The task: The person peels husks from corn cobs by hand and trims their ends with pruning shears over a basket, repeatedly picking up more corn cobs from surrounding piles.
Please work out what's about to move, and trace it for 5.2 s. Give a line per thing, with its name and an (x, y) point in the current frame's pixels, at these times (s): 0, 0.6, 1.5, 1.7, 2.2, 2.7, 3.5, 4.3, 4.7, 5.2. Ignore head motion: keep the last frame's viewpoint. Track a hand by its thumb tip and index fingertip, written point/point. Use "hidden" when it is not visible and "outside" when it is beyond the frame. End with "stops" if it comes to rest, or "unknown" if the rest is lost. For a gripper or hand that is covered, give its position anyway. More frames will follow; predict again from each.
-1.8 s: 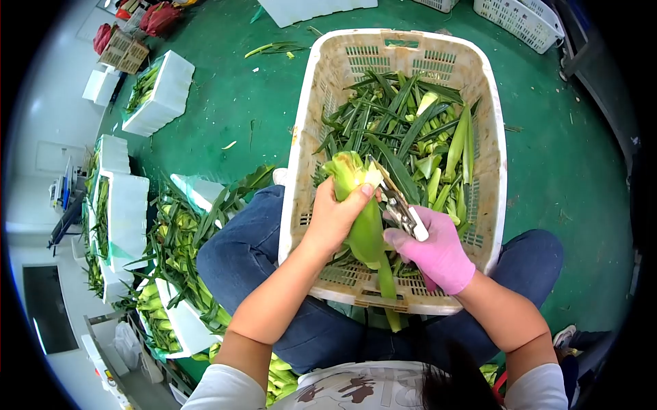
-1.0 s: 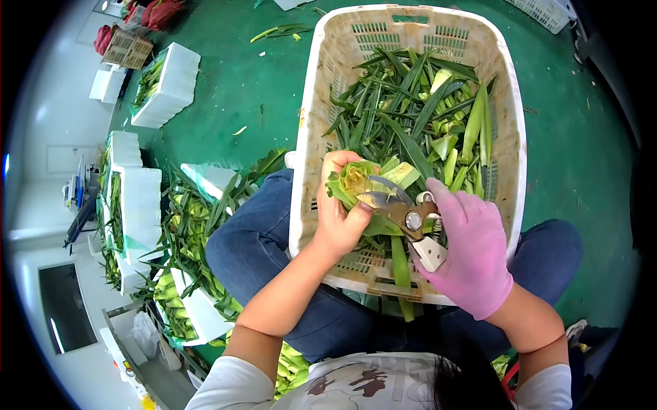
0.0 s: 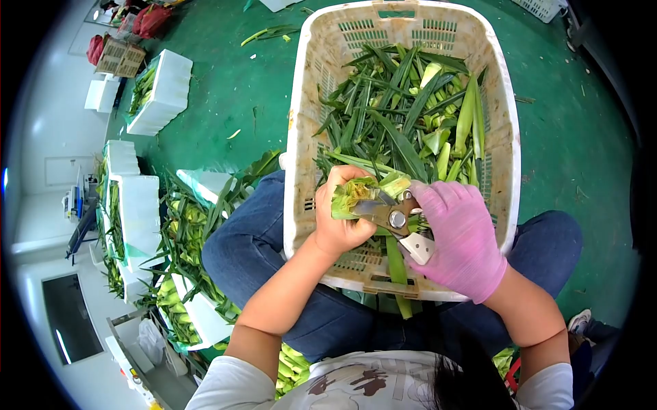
pruning shears with pink and white handles: (402, 225) (471, 154) (412, 217) (411, 220) (476, 144) (409, 207) (464, 169) (419, 180) (466, 151) (469, 198)
corn cob with ragged open husk: (357, 200) (370, 211) (359, 196) (361, 201) (367, 212) (380, 243) (185, 354) hidden hidden hidden
green corn cob: hidden hidden hidden hidden hidden hidden hidden hidden (144, 321) (340, 170)
left hand: (383, 207)/(362, 177) (381, 213)/(374, 187) (371, 200)/(370, 170) (379, 208)/(369, 178) (377, 220)/(376, 191) (392, 235)/(395, 213) (184, 345)/(168, 346) (231, 273)/(214, 279) (123, 328)/(127, 301) (311, 127)/(353, 134)
right hand: (410, 246)/(415, 186) (453, 193)/(434, 177) (415, 244)/(427, 187) (421, 245)/(429, 186) (459, 169)/(445, 150) (415, 227)/(422, 192) (438, 178)/(440, 154) (440, 160)/(410, 172) (497, 143)/(445, 142) (453, 232)/(454, 175)

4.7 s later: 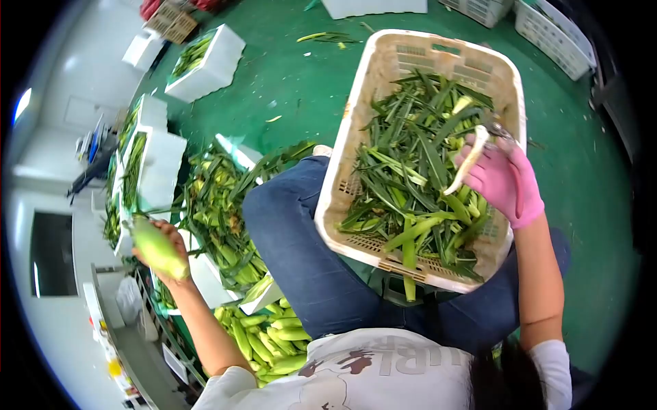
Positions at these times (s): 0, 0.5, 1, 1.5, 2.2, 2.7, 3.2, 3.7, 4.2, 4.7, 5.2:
pruning shears with pink and white handles: (485, 143) (484, 176) (460, 175) (455, 191) (463, 172) (443, 182) (456, 216) (457, 173) (429, 211) (486, 215) (485, 154)
green corn cob: (159, 249) (391, 149) (422, 157) (405, 174) (417, 169) (399, 146) (386, 163) (282, 279) hidden hidden hidden
green corn cob: hidden hidden hidden hidden hidden hidden hidden hidden hidden (208, 189) (362, 61)
left hand: (133, 250)/(149, 223) (380, 111)/(404, 127) (422, 184)/(422, 145) (411, 194)/(416, 162) (429, 165)/(424, 153) (379, 131)/(381, 131) (355, 118)/(394, 123) (252, 245)/(315, 234) (236, 321)/(240, 332) (194, 196)/(204, 190) (374, 127)/(344, 79)
right hand: (504, 140)/(471, 138) (472, 194)/(474, 161) (451, 196)/(465, 154) (451, 210)/(453, 187) (452, 181)/(445, 183) (428, 179)/(430, 177) (450, 234)/(429, 215) (475, 152)/(456, 159) (436, 189)/(424, 203) (496, 207)/(479, 210) (464, 177)/(477, 126)

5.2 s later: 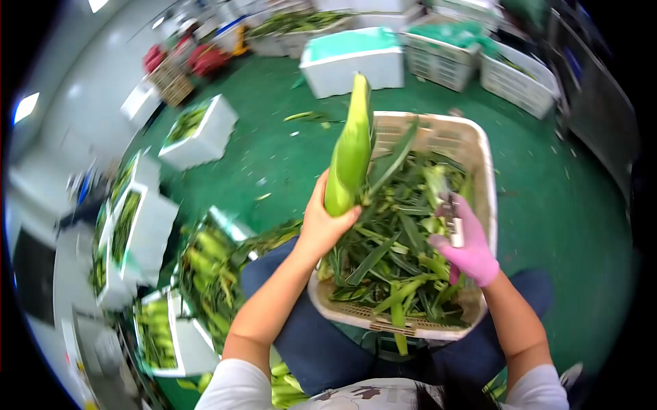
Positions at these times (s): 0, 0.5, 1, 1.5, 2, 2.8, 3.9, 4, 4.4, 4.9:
pruning shears with pink and white handles: (452, 219) (442, 233) (451, 242) (448, 235) (441, 243) (457, 229) (451, 236) (452, 236) (460, 236) (396, 331)
green corn cob: (350, 154) (411, 217) (402, 227) (363, 209) (387, 239) (373, 227) (403, 247) (407, 249) (414, 255) (392, 286)
left hand: (361, 209)/(335, 169) (379, 251)/(393, 210) (391, 254)/(394, 228) (367, 207)/(370, 201) (374, 237)/(397, 226) (368, 206)/(387, 213) (408, 263)/(407, 222) (412, 264)/(410, 220) (412, 256)/(419, 231) (391, 291)/(406, 296)
right hand: (435, 241)/(444, 197) (433, 248)/(437, 223) (446, 258)/(434, 253) (451, 231)/(442, 226) (426, 253)/(426, 243) (453, 240)/(466, 219) (442, 243)/(430, 244) (440, 246)/(430, 241) (444, 254)/(437, 235) (397, 343)/(382, 322)

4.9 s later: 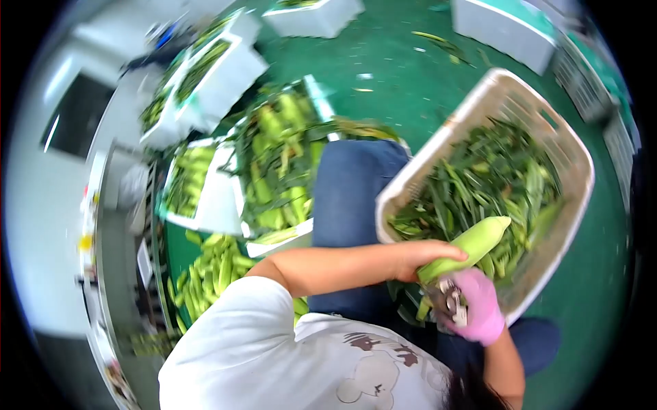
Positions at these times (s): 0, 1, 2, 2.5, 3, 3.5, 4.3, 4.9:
pruning shears with pink and white handles: (450, 299) (483, 252) (515, 256) (518, 239) (507, 243) (504, 243) (501, 234) (505, 258)
green corn cob: hidden (266, 173) (487, 193) (512, 193) (501, 206) (489, 208) (494, 185) (474, 186)
left hand: (466, 254)/(469, 268) (281, 187)/(269, 188) (497, 186)/(492, 187) (483, 207)/(507, 174) (475, 219)/(503, 192) (487, 226)/(500, 198) (500, 190)/(491, 158) (446, 128)/(473, 146)
right hand: (440, 311)/(445, 281) (472, 253)/(476, 245) (500, 264)/(522, 236) (502, 249)/(525, 227) (497, 251)/(502, 242) (491, 251)/(501, 239) (506, 235)/(489, 227) (505, 275)/(482, 259)

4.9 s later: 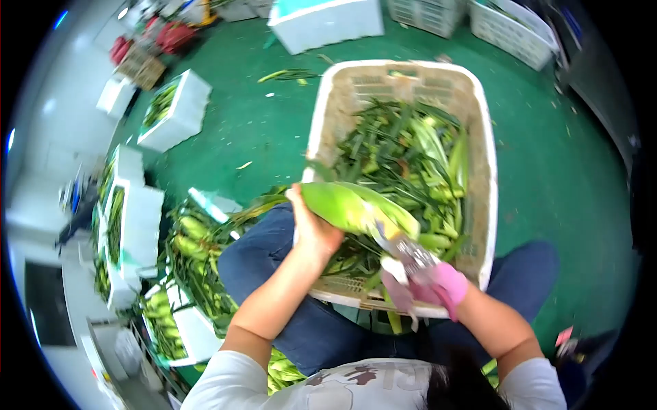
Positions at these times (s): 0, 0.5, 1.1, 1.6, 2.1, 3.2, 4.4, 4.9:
pruning shears with pink and white handles: (409, 261) (430, 196) (381, 263) (427, 274) (441, 197) (438, 209) (412, 226) (428, 219)
green corn cob: (351, 208) (325, 284) hidden hidden hidden hidden hidden hidden
plump green corn cob: hidden hidden hidden (190, 246) (164, 201) (391, 201) (359, 210) (368, 221)
left hand: (292, 181)/(327, 176) (296, 228)/(343, 220) (235, 395)/(231, 397) (198, 239)/(198, 251) (142, 210)/(168, 176) (386, 234)/(378, 197) (333, 178)/(360, 180) (383, 209)/(380, 192)
right hand: (415, 280)/(387, 276) (452, 197)/(420, 198) (385, 254)/(376, 266) (421, 273)/(418, 271) (425, 209)/(421, 202) (430, 224)/(436, 187) (404, 245)/(399, 217) (422, 243)/(424, 206)

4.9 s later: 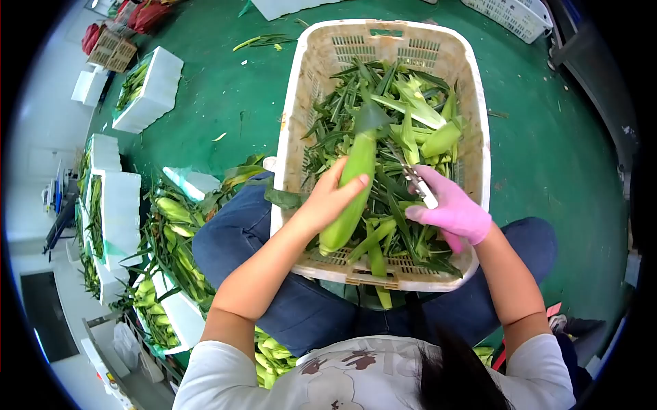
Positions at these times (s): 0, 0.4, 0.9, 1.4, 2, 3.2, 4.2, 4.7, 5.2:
pruning shears with pink and white handles: (419, 187) (412, 205) (418, 213) (416, 179) (250, 155) (415, 203) (374, 108) (368, 212) (443, 170)
plump green corn cob: (350, 190) (351, 205) (351, 202) (236, 323) hidden hidden hidden hidden hidden
long green corn cob: (219, 239) (219, 239) (219, 239) (219, 239) (219, 239) (219, 239) (209, 236) (135, 271) (339, 137)
bunch of loose corn leaves: hidden hidden hidden (240, 185) (240, 185) (176, 175) hidden hidden hidden
left hand: (368, 175)/(364, 156) (365, 218)/(371, 184) (351, 227)/(370, 186) (210, 329)/(261, 302) (169, 306)/(159, 298) (185, 36)/(200, 38) (227, 232)/(207, 229) (128, 284)/(131, 251) (299, 128)/(353, 139)
right hand: (413, 213)/(413, 171) (407, 230)/(405, 201) (416, 247)/(402, 196) (408, 190)/(404, 180) (248, 177)/(251, 161) (395, 211)/(405, 190) (375, 127)/(387, 103) (379, 224)/(376, 202) (427, 201)/(427, 158)

